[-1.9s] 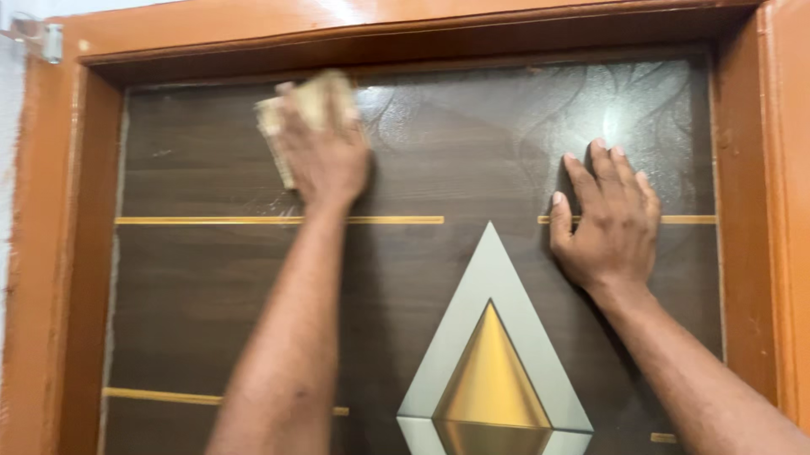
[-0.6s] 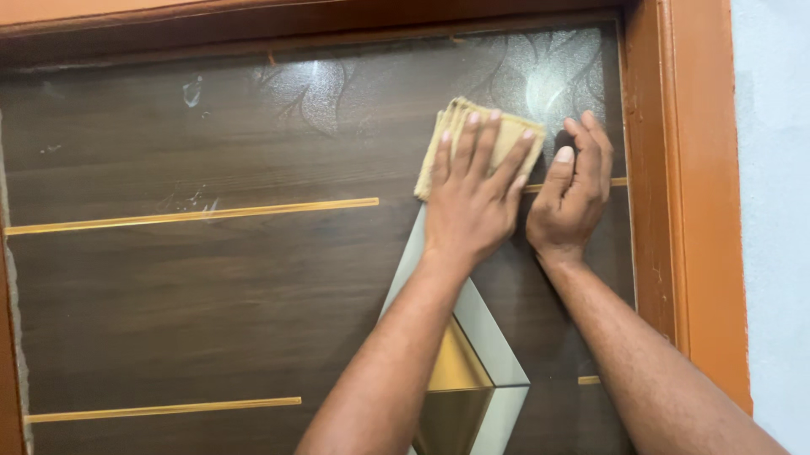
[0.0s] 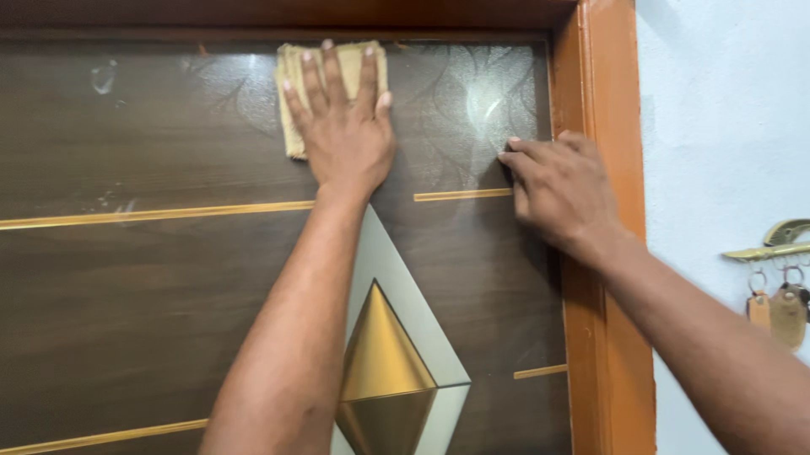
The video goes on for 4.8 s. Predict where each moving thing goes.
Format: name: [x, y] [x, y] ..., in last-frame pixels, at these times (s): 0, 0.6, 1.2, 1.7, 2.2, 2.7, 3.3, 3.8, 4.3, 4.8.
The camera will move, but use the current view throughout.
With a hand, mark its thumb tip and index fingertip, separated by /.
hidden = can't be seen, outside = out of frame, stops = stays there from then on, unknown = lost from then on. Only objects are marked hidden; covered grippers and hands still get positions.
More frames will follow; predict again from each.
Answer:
folded beige cloth: [333, 100] [485, 90] [509, 130] [502, 161] [386, 99] [452, 220] [358, 118] [374, 193] [335, 180] [342, 191]
left hand: [387, 96]/[370, 48] [532, 98]/[529, 51] [557, 145]/[549, 97] [546, 186]/[548, 132] [438, 106]/[415, 51] [496, 246]/[495, 193] [406, 130]/[395, 78] [421, 210]/[414, 159] [380, 195]/[371, 144] [390, 202]/[378, 150]
right hand: [522, 175]/[507, 156] [589, 162]/[590, 121] [586, 162]/[587, 123] [589, 164]/[587, 120] [594, 171]/[583, 117] [561, 190]/[545, 133] [552, 184]/[539, 141] [552, 193]/[530, 148] [490, 211]/[509, 170] [489, 228]/[503, 189]

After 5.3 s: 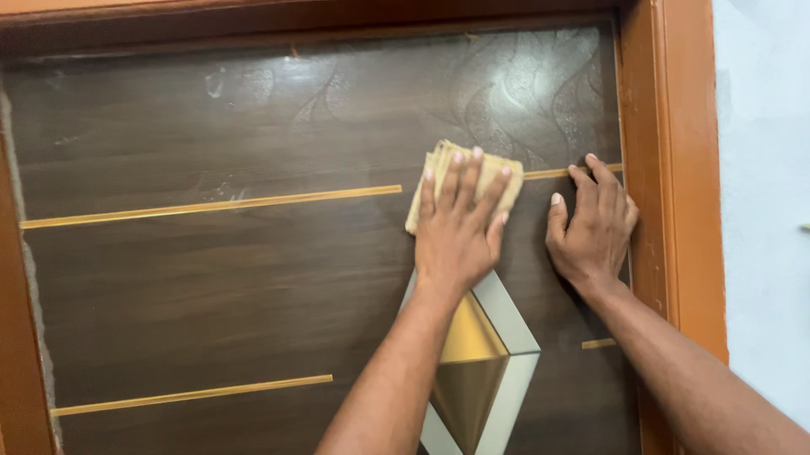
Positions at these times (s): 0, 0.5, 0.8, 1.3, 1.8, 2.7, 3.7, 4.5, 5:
folded beige cloth: [463, 195] [386, 85] [407, 78] [519, 68] [563, 66] [582, 115] [539, 79] [499, 73] [562, 82]
left hand: [502, 216]/[506, 167] [430, 87]/[414, 37] [456, 75]/[433, 25] [569, 79]/[566, 28] [609, 86]/[618, 35] [566, 135]/[566, 87] [425, 151]/[419, 104] [426, 147]/[406, 102] [425, 148]/[410, 109]
right hand: [557, 200]/[574, 166] [516, 149]/[524, 114] [555, 124]/[572, 95] [591, 123]/[591, 101] [614, 127]/[610, 117] [583, 144]/[575, 102] [508, 85]/[540, 34] [470, 84]/[492, 22] [539, 92]/[568, 40]

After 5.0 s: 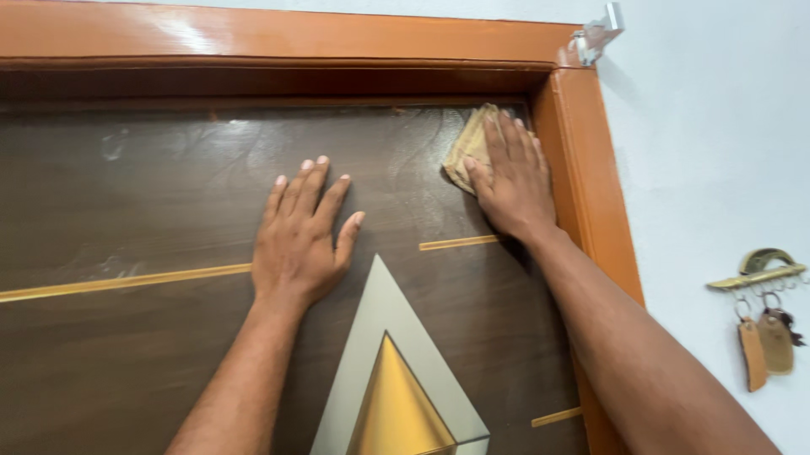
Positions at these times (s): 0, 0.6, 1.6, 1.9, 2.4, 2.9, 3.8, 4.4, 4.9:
folded beige cloth: [490, 153] [495, 213] [391, 142] [344, 157] [400, 210] [497, 192] [501, 199] [501, 199] [429, 205]
left hand: [357, 214]/[341, 175] [357, 217]/[343, 177] [353, 209]/[331, 169] [330, 201]/[301, 155] [319, 201]/[302, 164] [329, 213]/[321, 175] [327, 216]/[329, 183] [326, 218]/[326, 183] [328, 214]/[321, 181]
right hand: [470, 162]/[492, 116] [470, 232]/[491, 184] [355, 151]/[379, 100] [306, 184]/[307, 130] [376, 235]/[370, 186] [476, 211]/[484, 164] [477, 221]/[481, 174] [477, 222]/[480, 176] [397, 225]/[405, 175]

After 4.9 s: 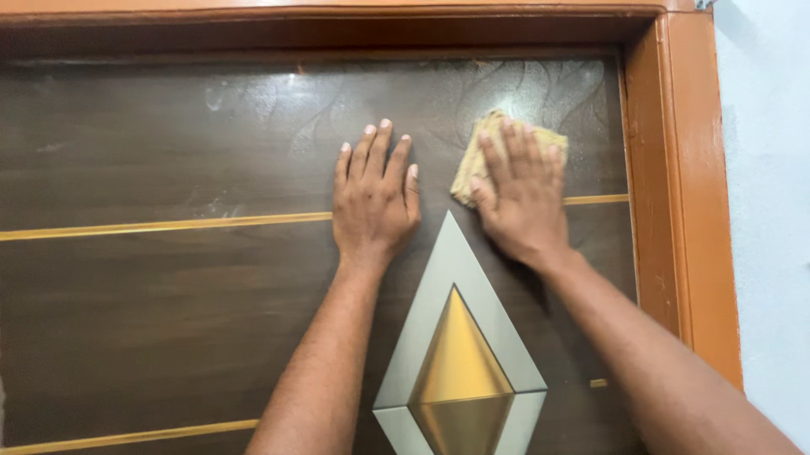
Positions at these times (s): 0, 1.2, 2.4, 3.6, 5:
folded beige cloth: [509, 164] [578, 148] [420, 105] [535, 137] [352, 187]
left hand: [411, 169]/[405, 136] [328, 193]/[327, 157] [323, 189]/[310, 151] [326, 191]/[316, 156] [321, 190]/[312, 151]
right hand: [475, 183]/[486, 132] [551, 162]/[574, 116] [386, 130]/[389, 73] [499, 154]/[517, 103] [371, 195]/[364, 153]

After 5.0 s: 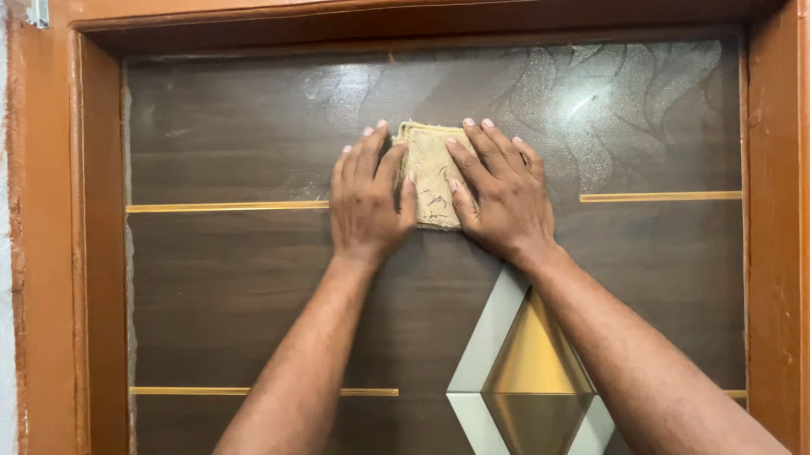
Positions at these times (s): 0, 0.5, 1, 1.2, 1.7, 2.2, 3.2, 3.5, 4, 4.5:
folded beige cloth: [439, 176] [422, 144] [311, 110] [250, 129] [247, 169] [419, 203] [163, 132] [164, 110] [228, 100] [365, 96]
left hand: [410, 178]/[403, 140] [460, 149]/[453, 104] [343, 103]/[321, 61] [280, 122]/[254, 88] [290, 165]/[259, 128] [455, 227]/[456, 178] [192, 126]/[164, 87] [192, 94]/[158, 57] [273, 77]/[227, 48] [420, 93]/[385, 44]
right hand: [456, 184]/[452, 142] [494, 172]/[485, 151] [488, 178]/[484, 156] [485, 177]/[483, 155] [482, 179]/[480, 157] [542, 156]/[594, 114] [482, 171]/[493, 134] [481, 173]/[493, 134] [482, 172]/[496, 133] [483, 200]/[496, 152]

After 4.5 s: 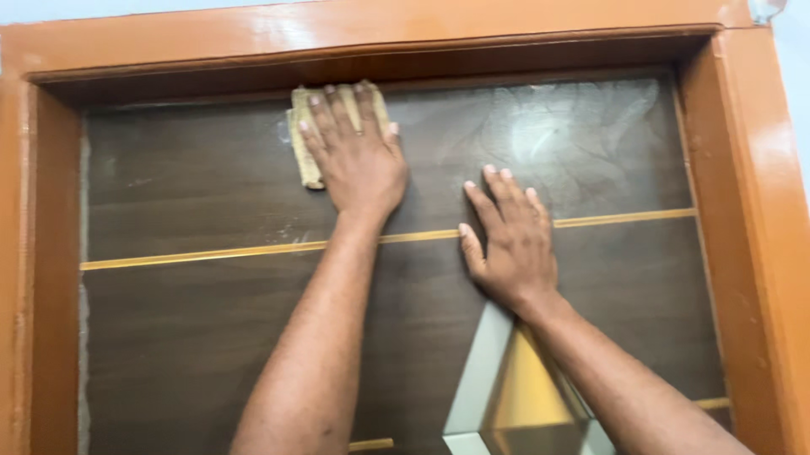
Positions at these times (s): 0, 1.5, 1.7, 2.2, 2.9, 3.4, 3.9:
folded beige cloth: [339, 134] [309, 137] [399, 128] [500, 173] [505, 226] [492, 150] [631, 115]
left hand: [394, 130]/[357, 84] [361, 115]/[324, 79] [453, 118]/[422, 78] [545, 196]/[552, 157] [443, 221]/[439, 191] [436, 219]/[434, 183] [437, 220]/[436, 191]
right hand: [464, 229]/[472, 182] [493, 250]/[499, 224] [496, 248]/[501, 224] [547, 228]/[556, 208] [483, 254]/[481, 206] [466, 174]/[462, 128] [608, 132]/[622, 86]

